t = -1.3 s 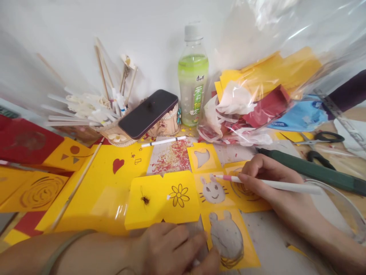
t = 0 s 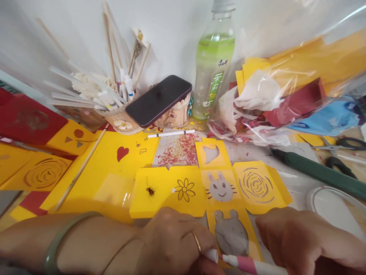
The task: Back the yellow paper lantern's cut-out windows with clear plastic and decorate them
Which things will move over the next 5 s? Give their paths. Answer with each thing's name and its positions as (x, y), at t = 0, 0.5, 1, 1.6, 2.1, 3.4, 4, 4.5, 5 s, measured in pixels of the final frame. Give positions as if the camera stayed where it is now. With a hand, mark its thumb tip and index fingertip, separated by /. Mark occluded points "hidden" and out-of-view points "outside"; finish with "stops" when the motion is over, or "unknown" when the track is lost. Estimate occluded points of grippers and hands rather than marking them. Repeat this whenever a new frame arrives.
white marker with pink band: hidden hidden outside (291, 227) hidden hidden (337, 223) (271, 178) (272, 183)
small white marker cap: (212, 255) hidden hidden (215, 205) hidden hidden hidden (190, 163) (189, 165)
left hand: outside/(213, 253) (224, 257)/(197, 264) outside/(200, 273) unknown

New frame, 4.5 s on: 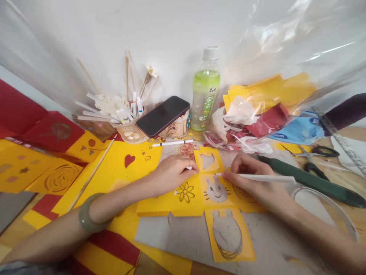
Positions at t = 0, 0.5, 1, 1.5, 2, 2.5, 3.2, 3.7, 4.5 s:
white marker with pink band: (254, 178) (256, 182) (255, 183) (257, 185) (259, 183) (256, 184) (261, 185) (264, 186) (264, 183)
right hand: (224, 171)/(238, 177) (223, 171)/(238, 182) (224, 172)/(237, 183) (223, 174)/(238, 186) (226, 170)/(240, 182) (224, 172)/(237, 183) (225, 173)/(242, 184) (228, 174)/(244, 185) (229, 170)/(242, 178)

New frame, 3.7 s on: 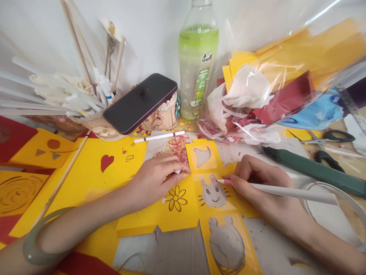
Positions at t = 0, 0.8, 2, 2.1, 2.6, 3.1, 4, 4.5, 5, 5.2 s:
white marker with pink band: (276, 190) (276, 188) (277, 188) (273, 189) (255, 190) (253, 190) (264, 194) (253, 189) stops
right hand: (227, 173)/(248, 188) (229, 169)/(246, 180) (230, 172)/(246, 185) (226, 173)/(241, 185) (214, 182)/(227, 188) (213, 181)/(227, 189) (219, 182)/(234, 193) (214, 180)/(227, 189) stops

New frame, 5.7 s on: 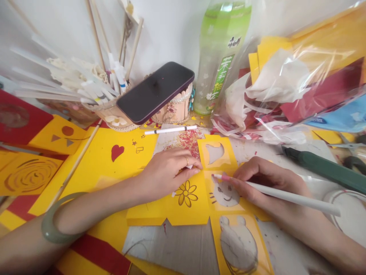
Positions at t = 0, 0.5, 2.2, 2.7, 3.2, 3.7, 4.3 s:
white marker with pink band: (273, 192) (272, 193) outside (285, 225) (278, 224) (279, 227) (281, 225)
right hand: (229, 179)/(241, 188) (229, 181)/(241, 190) (288, 195)/(318, 206) (234, 194)/(254, 211) (232, 195)/(248, 212) (230, 196)/(249, 214) (234, 198)/(252, 214)

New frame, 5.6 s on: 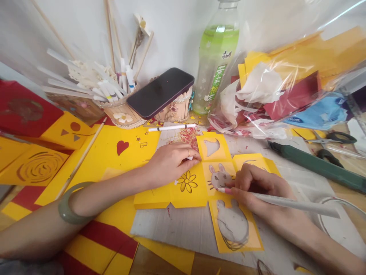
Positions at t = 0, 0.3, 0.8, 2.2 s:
white marker with pink band: (276, 201) (277, 201) (282, 201) (284, 191)
right hand: (228, 185)/(251, 198) (228, 185)/(251, 198) (229, 185)/(253, 198) (241, 174)/(254, 185)

